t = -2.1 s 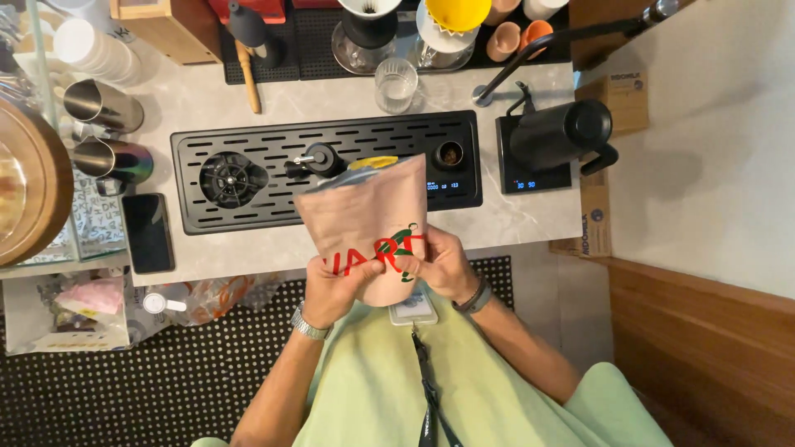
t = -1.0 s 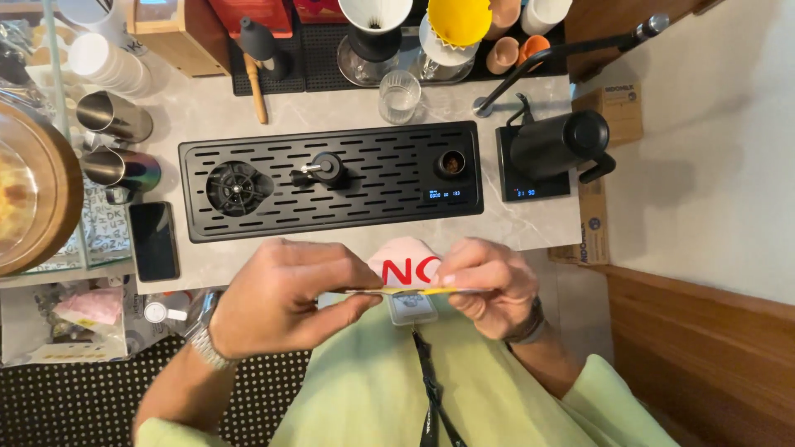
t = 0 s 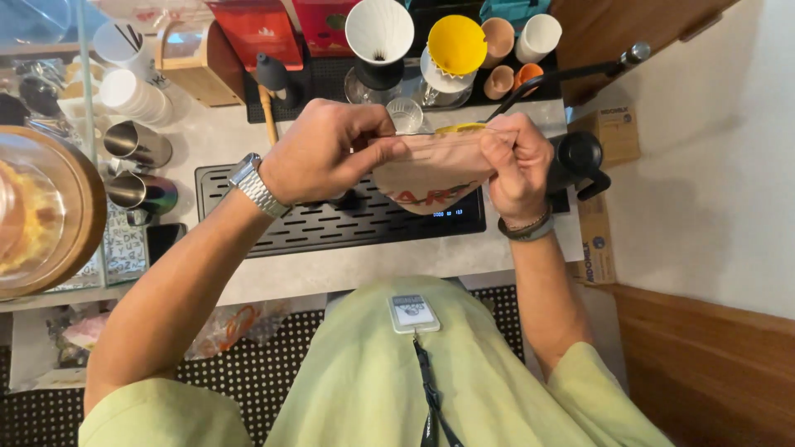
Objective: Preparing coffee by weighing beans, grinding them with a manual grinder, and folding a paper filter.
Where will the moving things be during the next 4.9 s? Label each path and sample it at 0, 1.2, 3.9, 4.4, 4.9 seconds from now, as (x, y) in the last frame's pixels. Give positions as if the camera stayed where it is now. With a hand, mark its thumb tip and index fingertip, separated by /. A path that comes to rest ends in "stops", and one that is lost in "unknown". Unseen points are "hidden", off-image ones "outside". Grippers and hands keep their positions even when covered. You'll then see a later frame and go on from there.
pink coffee bean bag: (430, 170) (454, 56) outside stops
black grinder catch cup: (454, 179) (454, 179) (454, 179) (454, 179) (431, 177)
left hand: (404, 145)/(384, 153) outside outside (448, 167)/(455, 136) (432, 197)/(432, 165)
right hand: (493, 132)/(490, 142) outside/(518, 12) unknown

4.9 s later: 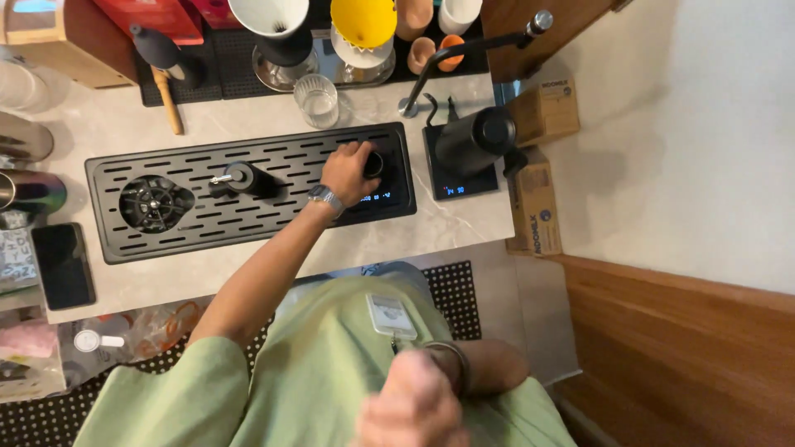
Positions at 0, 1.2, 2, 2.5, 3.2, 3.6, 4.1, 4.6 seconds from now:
black manual grinder body: (255, 181) (255, 181) (197, 262) (234, 234) (244, 242) (260, 250) (270, 260) (264, 262)
grinder lid with crank handle: (227, 180) (227, 180) (133, 227) (171, 203) (178, 213) (201, 214) (219, 222) (211, 225)
black grinder catch cup: (371, 164) (316, 157) stops
left hand: (375, 185)/(373, 152) (285, 222)/(230, 210) (96, 260)/(162, 221) (137, 217)/(181, 196) (141, 242)/(154, 190) (171, 247)/(190, 192) (187, 253)/(210, 208) (184, 255)/(201, 212)
right hand: (445, 350)/(432, 366) (352, 252)/(348, 253) (200, 317)/(248, 264) (244, 287)/(282, 234) (258, 291)/(297, 238) (265, 297)/(313, 251) (271, 303)/(321, 266) (264, 303)/(312, 264)

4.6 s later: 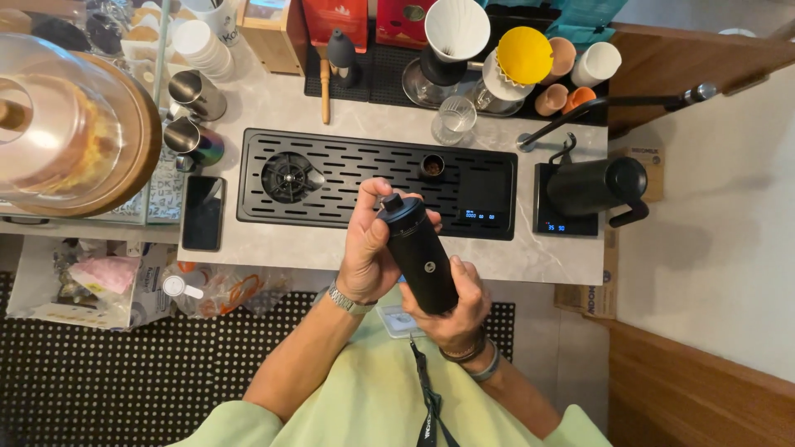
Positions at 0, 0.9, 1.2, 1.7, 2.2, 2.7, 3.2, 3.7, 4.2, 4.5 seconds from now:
black manual grinder body: (416, 246) (415, 239) (414, 237) (393, 215) (389, 259) (380, 250) (310, 267) (331, 256) (335, 242) (364, 239)
grinder lid with crank handle: (394, 204) (394, 197) (394, 195) (387, 179) (411, 240) (384, 246) (400, 221) (322, 189) (312, 186) (312, 186)
left hand: (379, 223)/(384, 191) (379, 218)/(384, 188) (378, 218)/(384, 183) (427, 211)/(381, 181) (402, 280)/(388, 236) (385, 273)/(375, 234) (333, 277)/(311, 249) (347, 265)/(325, 240) (350, 256)/(327, 232) (376, 255)/(356, 227)
right hand: (402, 283)/(455, 257) (401, 276)/(453, 252) (402, 273)/(453, 249) (395, 246)/(428, 228) (412, 252)/(402, 232) (405, 255)/(399, 228) (522, 191)/(517, 171) (360, 177)/(352, 171) (404, 173)/(405, 165) (419, 179)/(442, 156)

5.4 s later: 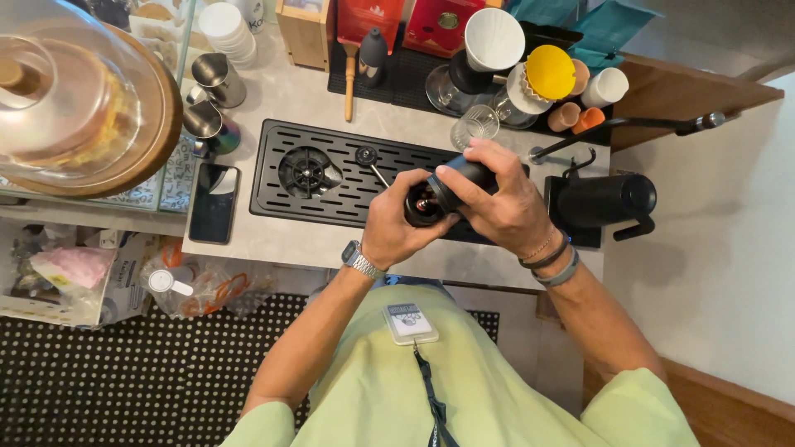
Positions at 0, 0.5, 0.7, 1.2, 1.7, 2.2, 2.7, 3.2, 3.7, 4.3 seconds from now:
black manual grinder body: (424, 206) (422, 206) (422, 209) (384, 200) (425, 171) (428, 151) (453, 172) (449, 234) (333, 232) (365, 209)
grinder lid with crank handle: (375, 169) (375, 169) (375, 169) (375, 169) (375, 169) (375, 169) (375, 169) (375, 169) (372, 167) (404, 158)
black grinder catch cup: (465, 181) (462, 181) (462, 186) (479, 190) (459, 189) (458, 197) (457, 211) hidden hidden hidden
left hand: (454, 217)/(430, 177) (459, 211)/(436, 174) (460, 214)/(436, 179) (427, 203)/(396, 163) (471, 173)/(426, 126) (438, 129)/(401, 90) (495, 181)/(445, 125) (485, 248)/(427, 186) (377, 235)/(322, 200) (394, 226)/(350, 183)
right hand: (450, 183)/(439, 171) (442, 194)/(435, 178) (443, 214)/(436, 192) (449, 198)/(495, 162) (427, 193)/(473, 176) (418, 197)/(476, 176) (480, 172)/(445, 181) (425, 188)/(404, 201) (368, 184)/(375, 172) (397, 170)/(397, 136)

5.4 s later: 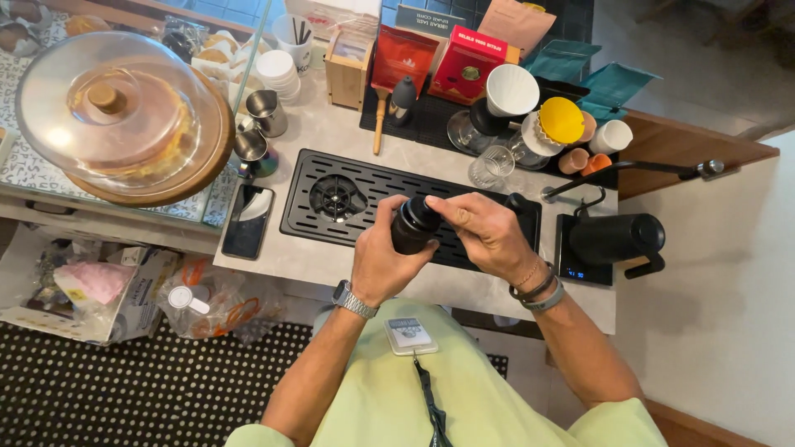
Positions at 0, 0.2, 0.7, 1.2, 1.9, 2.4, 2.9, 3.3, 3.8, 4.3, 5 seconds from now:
black manual grinder body: (412, 227) (419, 230) (425, 221) (424, 206) (432, 141) stops
grinder lid with crank handle: (432, 211) (437, 213) (443, 207) (441, 201) (447, 139) stops
black grinder catch cup: (406, 243) (411, 247) (419, 236) hidden hidden (419, 162) stops
left hand: (436, 245)/(408, 201) (438, 247)/(414, 202) (440, 234)/(419, 195) (447, 232)/(429, 188) (443, 159)/(440, 128) (349, 101)/(349, 50) (340, 157)/(338, 145) (348, 125)/(330, 113) (347, 128)/(325, 115) stops
right hand: (448, 215)/(431, 199) (456, 216)/(435, 200) (464, 213)/(444, 193) (449, 210)/(444, 196) (478, 258)/(472, 247) (451, 254)/(445, 245) (373, 159)/(369, 154) (345, 121)/(350, 115) stops

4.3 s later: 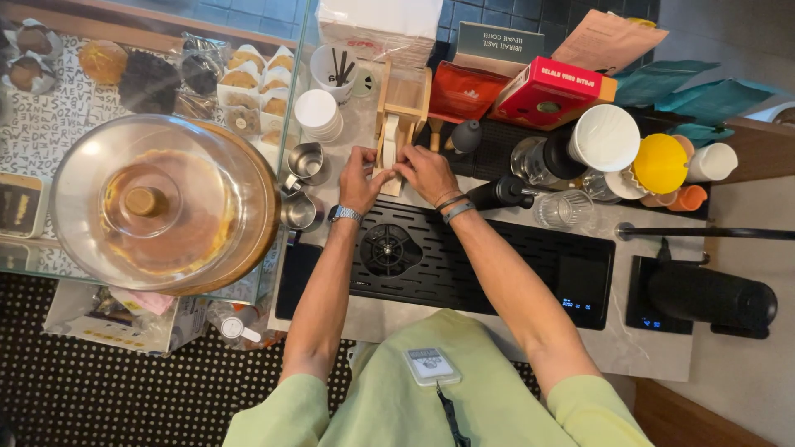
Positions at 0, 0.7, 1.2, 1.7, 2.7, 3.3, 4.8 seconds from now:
white paper coffee filter: hidden hidden (398, 153) (424, 191) (521, 296) (624, 389) (660, 353)
left hand: (396, 172)/(371, 159) (397, 172)/(371, 159) (394, 171)/(370, 160) (402, 190)/(370, 152) (474, 219)/(472, 210) (596, 385)/(628, 400) (648, 379)/(639, 376)
right hand: (395, 166)/(401, 161) (395, 165)/(401, 162) (395, 160)/(402, 154) (435, 199)/(440, 203) (547, 304)/(543, 311) (655, 403)/(659, 406) (679, 380)/(681, 379)

